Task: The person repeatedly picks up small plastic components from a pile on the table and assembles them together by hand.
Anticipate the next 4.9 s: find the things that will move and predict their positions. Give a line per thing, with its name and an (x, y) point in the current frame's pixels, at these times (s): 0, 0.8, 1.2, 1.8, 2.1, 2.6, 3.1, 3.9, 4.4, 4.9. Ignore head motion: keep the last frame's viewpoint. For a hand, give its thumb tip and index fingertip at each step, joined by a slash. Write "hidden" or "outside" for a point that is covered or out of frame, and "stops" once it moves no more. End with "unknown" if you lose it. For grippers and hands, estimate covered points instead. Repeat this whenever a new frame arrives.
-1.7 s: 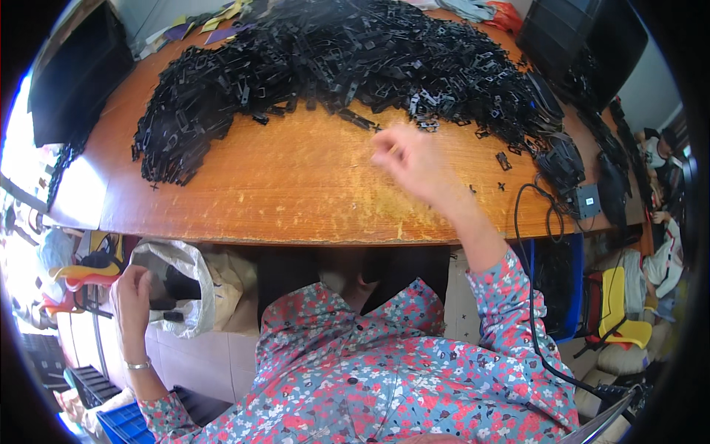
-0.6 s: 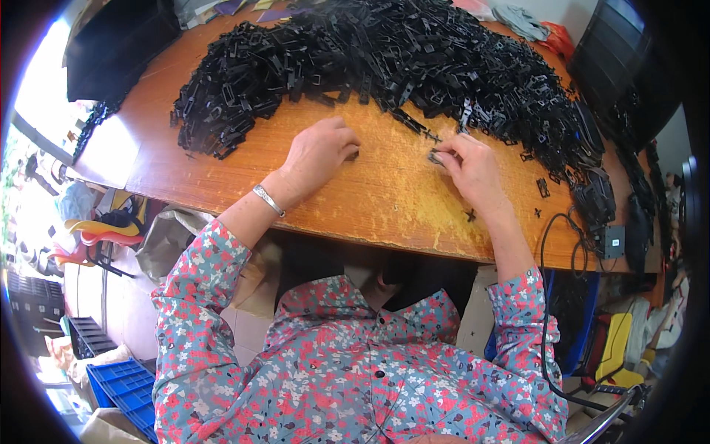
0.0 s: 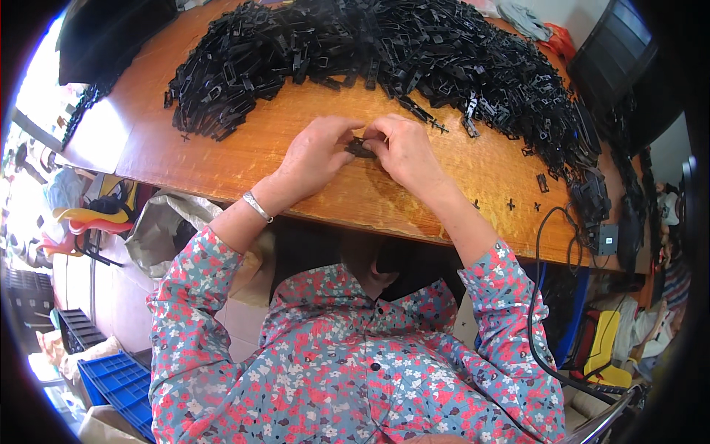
black plastic slotted clip frame: (355, 148) (374, 163) (420, 162) (420, 158) (419, 146) (422, 154) (408, 156) (399, 171) (393, 186) (359, 190)
black plastic clip insert: (367, 149) (377, 166) (421, 163) (421, 160) (419, 148) (422, 156) (409, 159) (401, 172) (394, 186) (362, 191)
black plastic clip lever: (415, 109) (415, 109) (415, 109) (407, 112) (394, 141) (415, 142) (404, 145) (389, 165) (391, 184) (352, 188)
left hand: (346, 155)/(358, 124) (370, 154)/(370, 153) (415, 125)/(420, 121) (402, 115)/(402, 102) (391, 133)/(396, 121) (411, 144)/(417, 129) (407, 160)/(411, 134) (388, 129)/(400, 127) (393, 129)/(415, 151) (337, 119)/(353, 128)
right hand: (370, 144)/(372, 137) (384, 159)/(388, 153) (435, 156)/(416, 160) (432, 158)/(417, 159) (427, 156)/(417, 149) (430, 161)/(424, 151) (404, 169)/(415, 161) (390, 176)/(399, 165) (371, 195)/(379, 189) (362, 200)/(351, 200)

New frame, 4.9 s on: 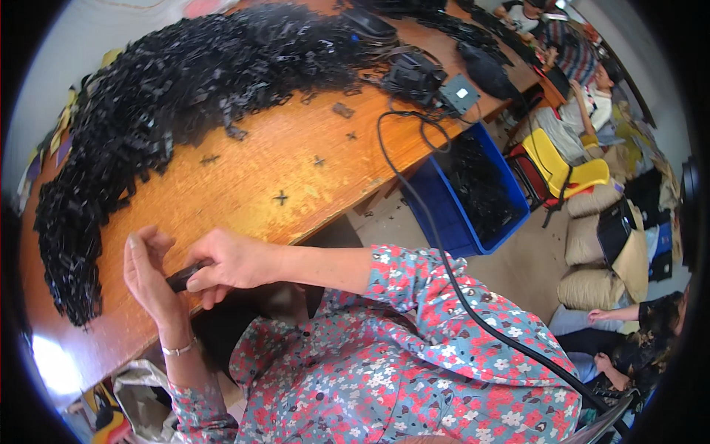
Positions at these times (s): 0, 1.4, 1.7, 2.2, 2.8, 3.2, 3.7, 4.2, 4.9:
black plastic clip insert: (236, 133) (225, 151) (220, 161) (221, 162) (221, 162) (221, 165) (186, 196) (192, 202) (216, 221)
black plastic slotted clip frame: hidden hidden hidden hidden (138, 261) (140, 254) (172, 201) (188, 206) (213, 223)
left hand: (131, 239)/(150, 231) (112, 268)/(104, 249) (114, 215)/(106, 195) (114, 235)/(106, 222) (125, 242)/(119, 232) (144, 260)/(136, 254) (182, 208)/(178, 203) (203, 217)/(188, 197) (165, 215)/(156, 202)
right hand: (191, 283)/(189, 287) (235, 145)/(229, 139) (230, 156)/(224, 151) (230, 157)/(225, 152) (230, 156)/(225, 151) (231, 157)/(231, 153) (195, 191)/(198, 193) (199, 212)/(209, 204) (213, 220)/(216, 226)

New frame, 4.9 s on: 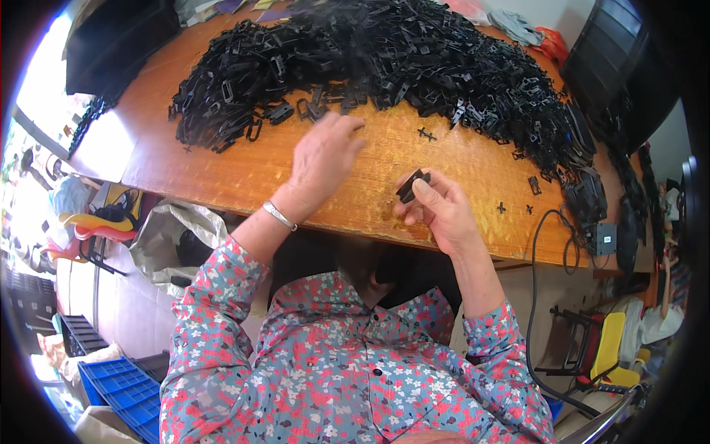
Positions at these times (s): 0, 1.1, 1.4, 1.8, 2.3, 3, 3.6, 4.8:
black plastic clip insert: (414, 185) (415, 183) (412, 186) (414, 191) (403, 195) (380, 194) (365, 213) hidden
black plastic slotted clip frame: (412, 185) (416, 182) (414, 186) (414, 191) (402, 194) (382, 193) (367, 212) hidden
black plastic clip lever: hidden (392, 189) (399, 189) (390, 180) (394, 182) (372, 183) (363, 210) hidden
left hand: (366, 142)/(363, 127) (394, 203)/(402, 182) (387, 195)/(394, 177) (384, 183)/(387, 170) (392, 195)/(393, 170) (361, 185)/(367, 168) (361, 168)/(387, 186) (198, 195)/(211, 196)
right hand: (414, 182)/(406, 187) (413, 184)/(406, 182) (412, 189)/(402, 186) (413, 195)/(406, 189) (392, 211)/(405, 198) (373, 202)/(384, 189) (351, 224)/(356, 206) (370, 243)/(366, 237)

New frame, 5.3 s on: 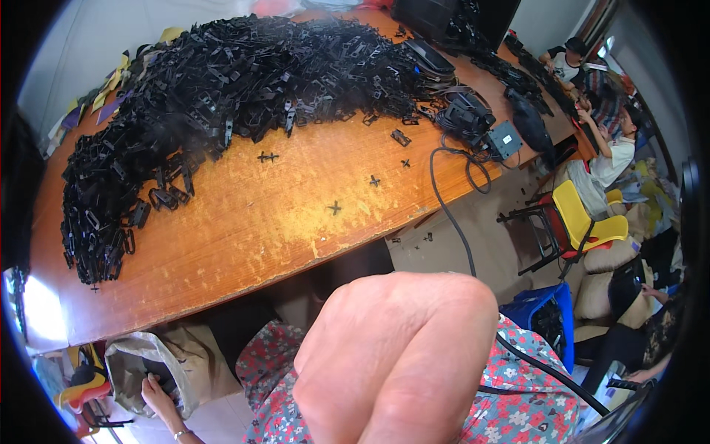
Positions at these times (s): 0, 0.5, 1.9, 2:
left hand: (150, 375)/(159, 383) (141, 376)/(145, 377) (147, 332)/(140, 320) (147, 333)/(140, 320)
right hand: outside outside (408, 75)/(408, 81) (407, 77)/(408, 81)

